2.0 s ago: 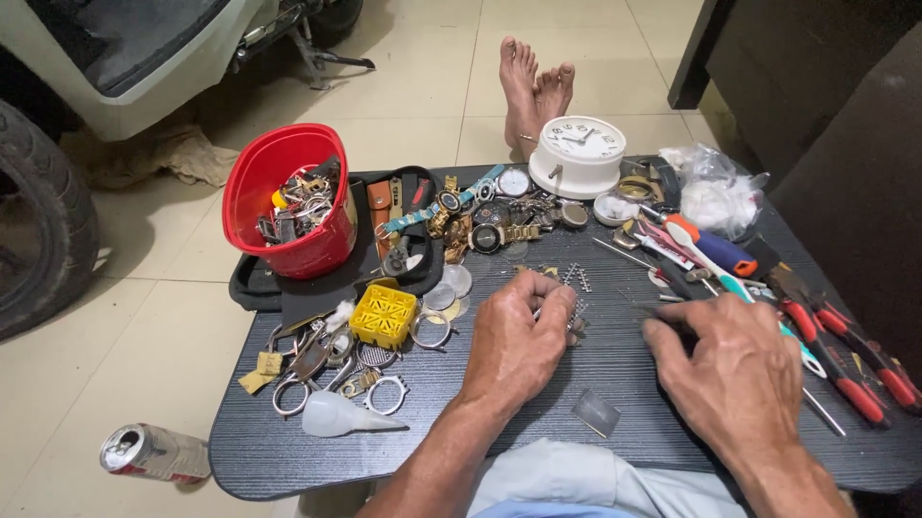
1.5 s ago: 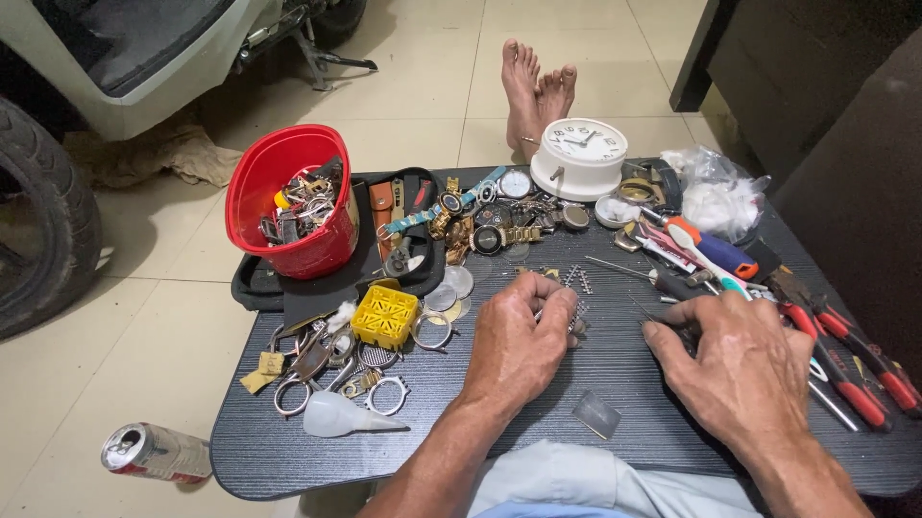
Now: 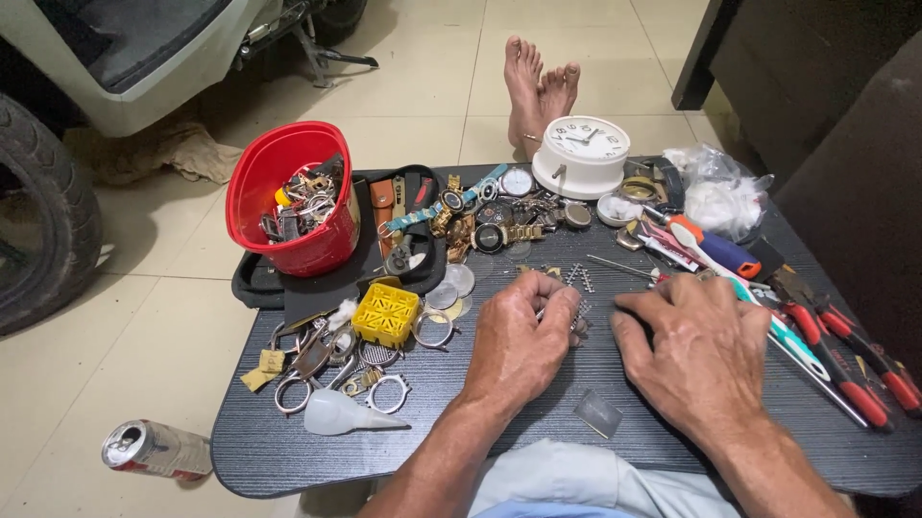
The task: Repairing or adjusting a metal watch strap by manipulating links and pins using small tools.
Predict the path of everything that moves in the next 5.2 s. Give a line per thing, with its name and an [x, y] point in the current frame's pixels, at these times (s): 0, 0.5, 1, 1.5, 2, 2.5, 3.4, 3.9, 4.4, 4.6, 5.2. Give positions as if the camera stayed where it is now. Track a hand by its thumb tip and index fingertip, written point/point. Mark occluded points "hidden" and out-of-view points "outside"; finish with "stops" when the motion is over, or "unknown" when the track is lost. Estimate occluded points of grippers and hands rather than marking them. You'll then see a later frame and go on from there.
right hand: [614, 320]/[624, 309] [642, 313]/[652, 317] [609, 307]/[619, 316] [611, 316]/[605, 302] [604, 322]/[613, 299] [603, 324]/[614, 301] [621, 313]/[606, 302] [602, 314]/[594, 308] [605, 328]/[601, 305] [600, 328]/[609, 303] [601, 329]/[610, 313]

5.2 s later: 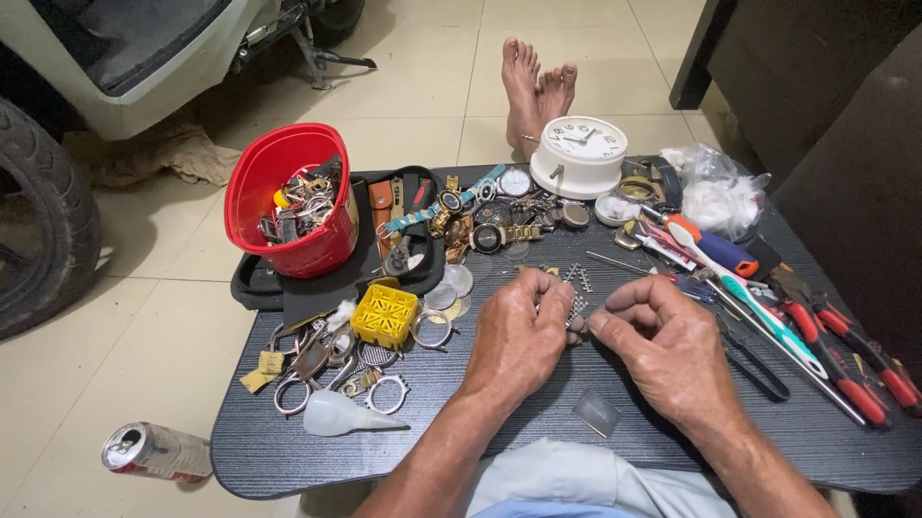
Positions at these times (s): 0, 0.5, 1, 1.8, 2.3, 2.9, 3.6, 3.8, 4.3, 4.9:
silver metal link-strap watch: [575, 309] [569, 304] [570, 304] [564, 293] [564, 299] [566, 299] [572, 301] [571, 303] [579, 308] [589, 313]
left hand: [566, 295]/[568, 304] [562, 288]/[566, 294] [564, 289]/[568, 296] [555, 275]/[558, 285] [559, 281]/[562, 289] [560, 282]/[563, 294] [560, 286]/[560, 299] [560, 289]/[559, 304] [566, 295]/[575, 312] [582, 317]/[587, 321]
right hand: [600, 328]/[609, 312] [616, 315]/[597, 293] [622, 304]/[614, 285] [599, 311]/[601, 296] [596, 316]/[592, 312] [597, 317]/[595, 317] [592, 312]/[594, 316] [586, 316]/[585, 314] [590, 328]/[587, 301] [604, 307]/[595, 311]

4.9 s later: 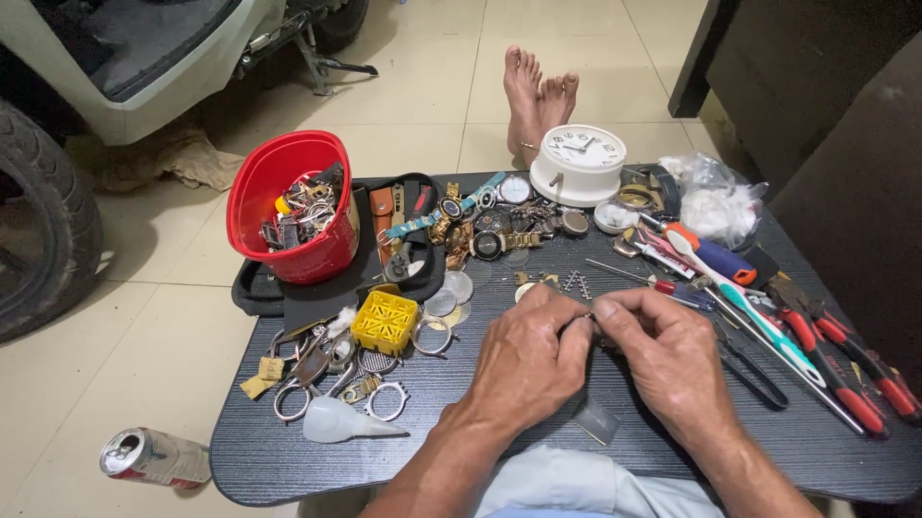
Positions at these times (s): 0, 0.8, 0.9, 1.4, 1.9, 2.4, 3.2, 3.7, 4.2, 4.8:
silver metal link-strap watch: [588, 319] [580, 317] [578, 319] [573, 326] stops
small steel-handled hammer: hidden [716, 294] [717, 286] [628, 312] [623, 313] [616, 321] [613, 322] [612, 322] [616, 318] [622, 316]
right hand: [602, 313]/[594, 317] [725, 307]/[739, 311] [728, 299]/[745, 309] [639, 336]/[639, 324] [638, 336]/[635, 324] [633, 342]/[627, 333] [632, 343]/[629, 335] [633, 342]/[629, 333] stops

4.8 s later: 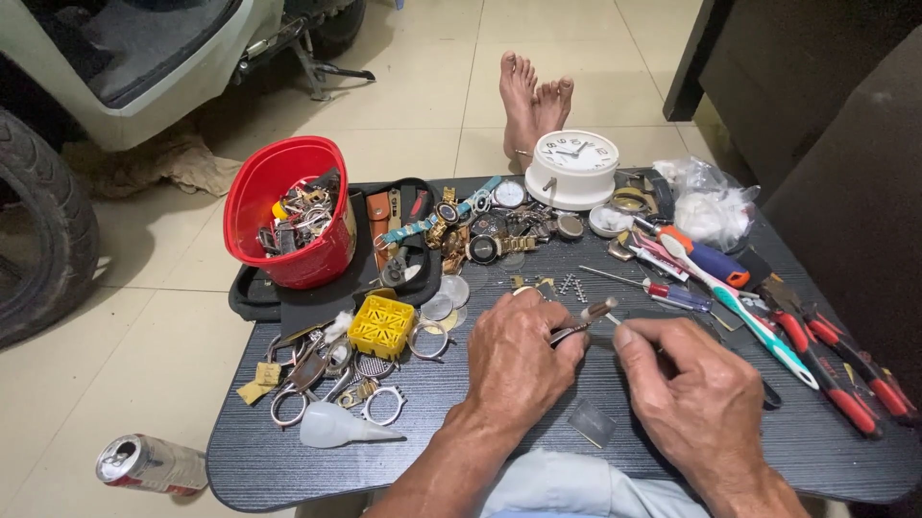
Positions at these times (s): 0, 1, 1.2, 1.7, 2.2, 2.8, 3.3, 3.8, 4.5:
silver metal link-strap watch: [566, 332] [551, 302] [553, 302] [559, 309] [560, 307] [563, 313] [534, 303] [548, 311] [560, 304]
small steel-handled hammer: [614, 319] [628, 314] [623, 316] [629, 310] [637, 304] [703, 374] stops
left hand: [575, 334]/[570, 335] [564, 306]/[560, 299] [562, 296]/[569, 278] [572, 323]/[568, 272] [581, 327]/[558, 266] [576, 328]/[564, 309] [506, 286]/[530, 293] [526, 294]/[542, 286] [545, 320]/[544, 280]
right hand: [630, 341]/[627, 333] [639, 332]/[644, 323] [635, 334]/[639, 327] [643, 329]/[647, 320] [650, 314]/[650, 301] [592, 304]/[586, 298] [585, 303]/[584, 306] [587, 319]/[587, 323] [583, 309]/[580, 292]

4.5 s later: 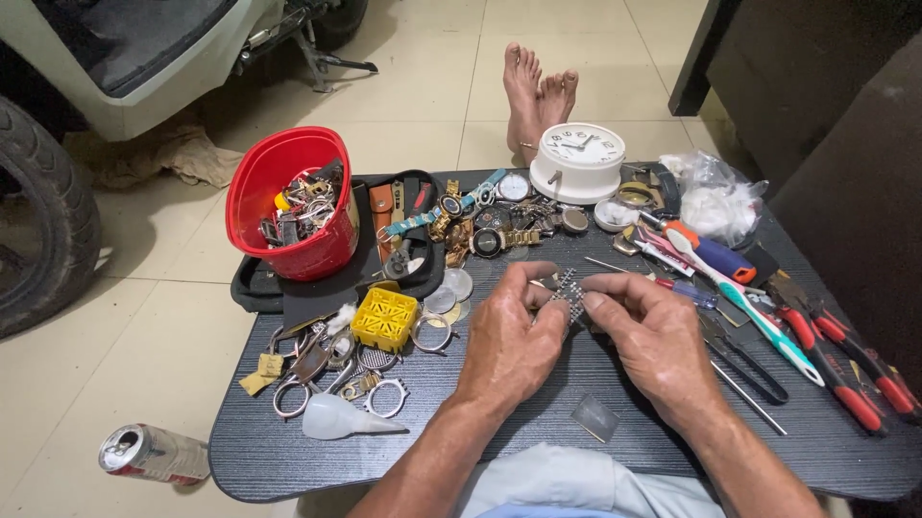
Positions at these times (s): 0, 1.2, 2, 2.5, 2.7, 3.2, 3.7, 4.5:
silver metal link-strap watch: [566, 296] [565, 303] [533, 296] [525, 294] [525, 293] [520, 293] [521, 294] [533, 300]
left hand: [551, 312]/[550, 272] [557, 317]/[553, 276] [509, 282]/[526, 285] [501, 276]/[516, 279] [498, 277]/[511, 282] [495, 274]/[508, 277] [497, 274]/[508, 281] [509, 276]/[524, 283]
right hand: [589, 302]/[586, 285] [585, 320]/[582, 295] [605, 295]/[603, 279] [562, 307]/[562, 303] [554, 318]/[554, 317] [552, 289]/[536, 284] [548, 295]/[556, 304] [571, 292]/[567, 279]

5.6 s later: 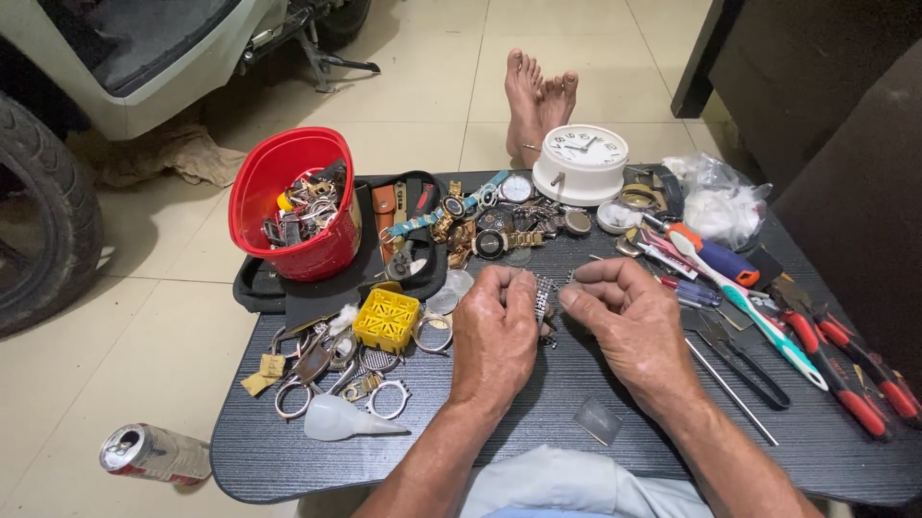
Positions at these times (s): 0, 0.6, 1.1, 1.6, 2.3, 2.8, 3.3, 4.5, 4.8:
right hand: [564, 297]/[580, 276] [561, 307]/[572, 288] [586, 293]/[584, 259] [555, 310]/[559, 294] [561, 299]/[558, 303] [564, 300]/[559, 302] [561, 298]/[559, 300] [561, 299]/[558, 302] [557, 310]/[555, 303]

